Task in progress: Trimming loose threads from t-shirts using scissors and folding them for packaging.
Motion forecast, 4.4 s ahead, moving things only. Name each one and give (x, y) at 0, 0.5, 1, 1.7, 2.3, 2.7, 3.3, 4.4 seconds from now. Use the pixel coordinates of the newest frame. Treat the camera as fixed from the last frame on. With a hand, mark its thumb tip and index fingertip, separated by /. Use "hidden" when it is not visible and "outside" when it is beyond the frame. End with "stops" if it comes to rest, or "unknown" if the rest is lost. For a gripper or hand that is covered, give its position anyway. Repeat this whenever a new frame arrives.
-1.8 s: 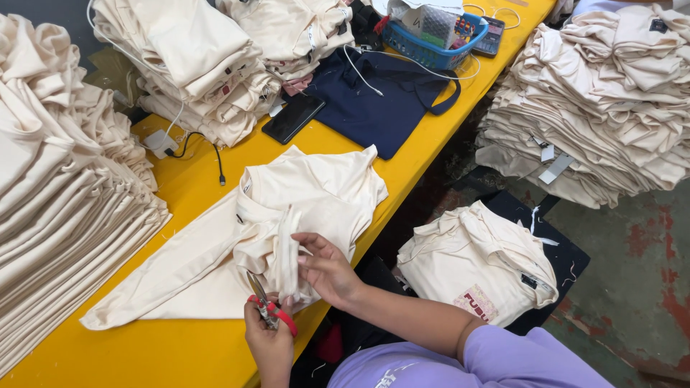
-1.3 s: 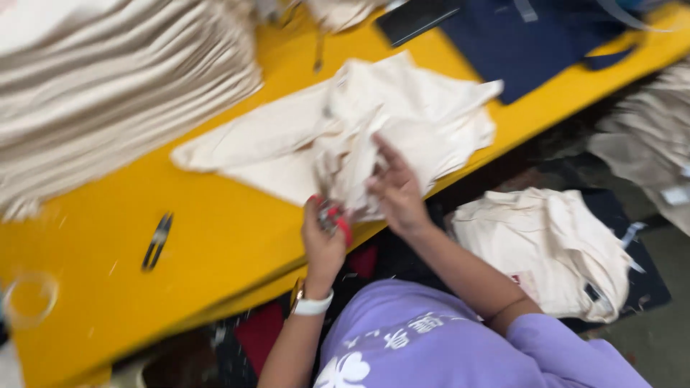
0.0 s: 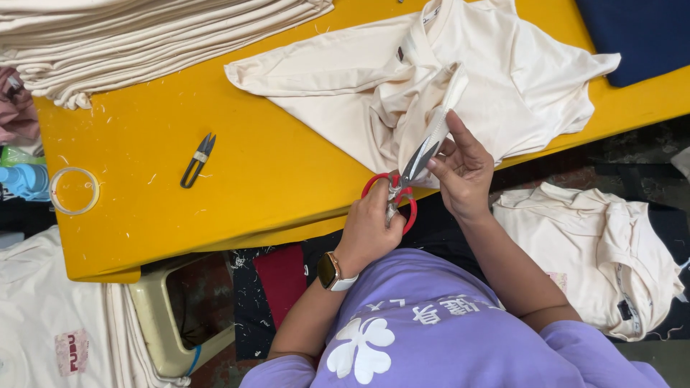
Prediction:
red-handled scissors: (401, 185) (404, 185) (407, 186) (409, 183) (412, 180) (412, 182) (400, 175) (388, 171)
left hand: (394, 215)/(393, 189) (397, 216)/(396, 192) (397, 216)/(401, 194) (402, 214)/(404, 188) (407, 212)/(407, 184) (409, 213)/(407, 187) (405, 205)/(401, 171) (416, 183)/(399, 168)
right hand: (424, 162)/(453, 115) (431, 158)/(455, 118) (437, 155)/(456, 122) (443, 154)/(458, 126) (434, 162)/(456, 120) (438, 161)/(457, 121) (433, 163)/(454, 120) (426, 164)/(442, 119)

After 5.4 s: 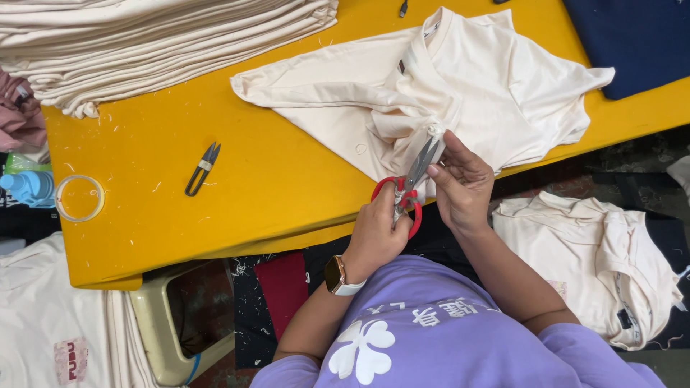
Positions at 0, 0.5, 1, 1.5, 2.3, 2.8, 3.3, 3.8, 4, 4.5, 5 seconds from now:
red-handled scissors: (406, 190) (402, 187) (386, 195) (397, 190) (406, 187) (370, 178) (393, 157) (401, 153) (358, 140) (354, 177) (391, 156)
left hand: (406, 216)/(404, 192) (404, 210)/(400, 187) (388, 221)/(380, 199) (397, 216)/(392, 183) (403, 218)/(401, 186) (386, 192)/(379, 171) (400, 171)/(391, 159) (404, 165)/(398, 148) (372, 161)/(363, 139) (331, 197)/(342, 176) (386, 170)/(383, 155)
right hand: (427, 170)/(449, 132) (426, 172)/(449, 133) (433, 166)/(445, 131) (422, 170)/(447, 128) (419, 171)/(448, 129) (436, 165)/(442, 146) (419, 169)/(426, 140) (413, 169)/(421, 142) (417, 167)/(423, 138) (412, 166)/(422, 134) (406, 168)/(415, 138)

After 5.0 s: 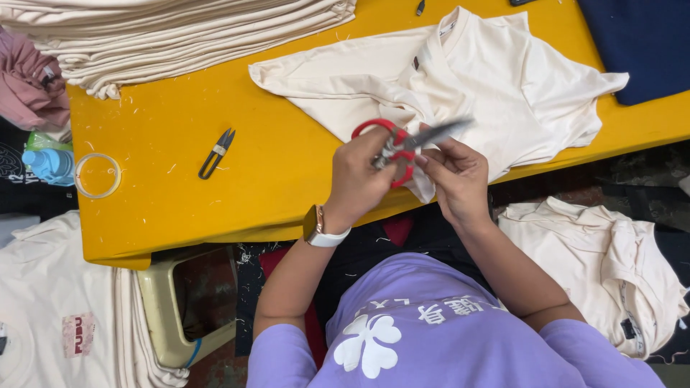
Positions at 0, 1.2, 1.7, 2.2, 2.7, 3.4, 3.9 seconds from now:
red-handled scissors: (402, 145) (354, 171) (246, 169) (259, 155) (389, 189) (394, 183) (259, 160)
left hand: (396, 160)/(394, 144) (355, 194)/(346, 175) (240, 183)/(230, 173) (268, 175)/(252, 161) (386, 215)/(384, 184) (394, 209)/(390, 184) (252, 167)/(241, 161)
right hand: (416, 160)/(426, 131) (427, 153)/(434, 119) (426, 159)/(434, 118) (427, 163)/(430, 119) (425, 164)/(445, 121) (420, 159)/(439, 119) (412, 162)/(422, 116)

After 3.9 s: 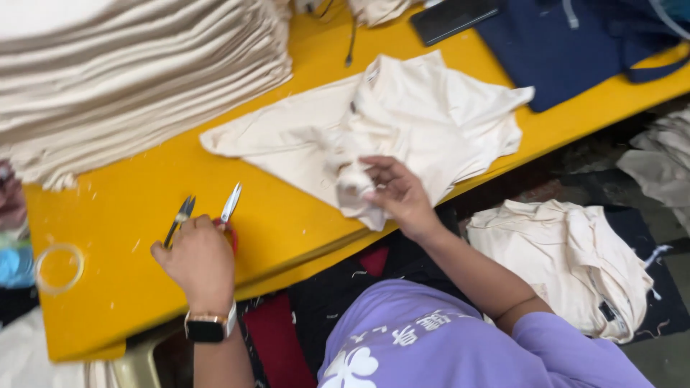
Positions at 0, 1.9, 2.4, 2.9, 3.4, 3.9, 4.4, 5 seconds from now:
cream t-shirt with red logo: (394, 135) (411, 128) (411, 128) (366, 147) (355, 151) (363, 158) (350, 149) (357, 153)
red-handled scissors: (225, 221) hidden hidden hidden hidden (217, 241) stops
right hand: (362, 198)/(363, 156) outside outside (652, 56)/(644, 70) (519, 91)/(527, 93) (515, 87)/(516, 77) (475, 92)/(478, 77) (453, 120)/(449, 108)

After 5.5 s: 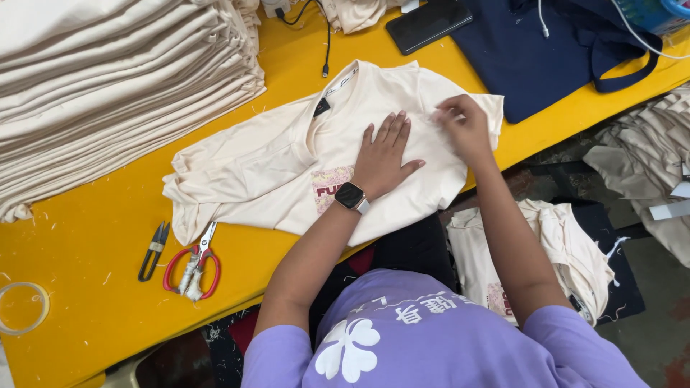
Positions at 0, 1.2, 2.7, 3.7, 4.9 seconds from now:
red-handled scissors: (196, 262) (196, 262) (393, 122) (154, 259) (154, 259)
left hand: (423, 161)/(408, 122) (426, 163)/(410, 123) (382, 139)/(383, 118) (278, 175)/(289, 165) (357, 206)/(360, 199)
right hand: (436, 112)/(440, 104) (446, 95)/(445, 102) (454, 89)/(449, 98) (427, 170)/(406, 147) (383, 224)/(392, 211)

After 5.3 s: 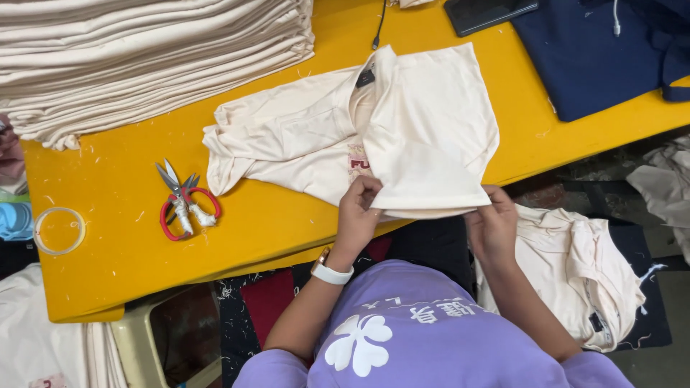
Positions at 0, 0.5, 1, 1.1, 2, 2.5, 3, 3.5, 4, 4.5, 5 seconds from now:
cream t-shirt with red logo: (372, 129) (370, 129) (370, 131) (372, 133) (369, 139) (357, 136) (364, 129) (358, 137) stops
red-handled scissors: (184, 202) (184, 202) (184, 202) (184, 202) (184, 202) (162, 209) (413, 112) (341, 126) (327, 194) (340, 220) (355, 215)
left hand: (384, 199)/(379, 190) (342, 170)/(340, 140) (342, 175)/(337, 141) (347, 179)/(341, 145) (281, 192)/(283, 170) (167, 223)/(151, 225) (419, 132)/(423, 101) (373, 148)/(356, 131) (355, 205)/(339, 197) (339, 246)/(333, 220) (351, 240)/(349, 213)
right hand: (477, 194)/(479, 191) (492, 160)/(481, 152) (506, 156)/(484, 140) (501, 156)/(471, 140) (503, 135)/(504, 93) (409, 145)/(431, 82) (486, 141)/(480, 104) (479, 96)/(486, 89) (370, 191)/(375, 180) (373, 187)/(385, 152) (382, 191)/(398, 150)

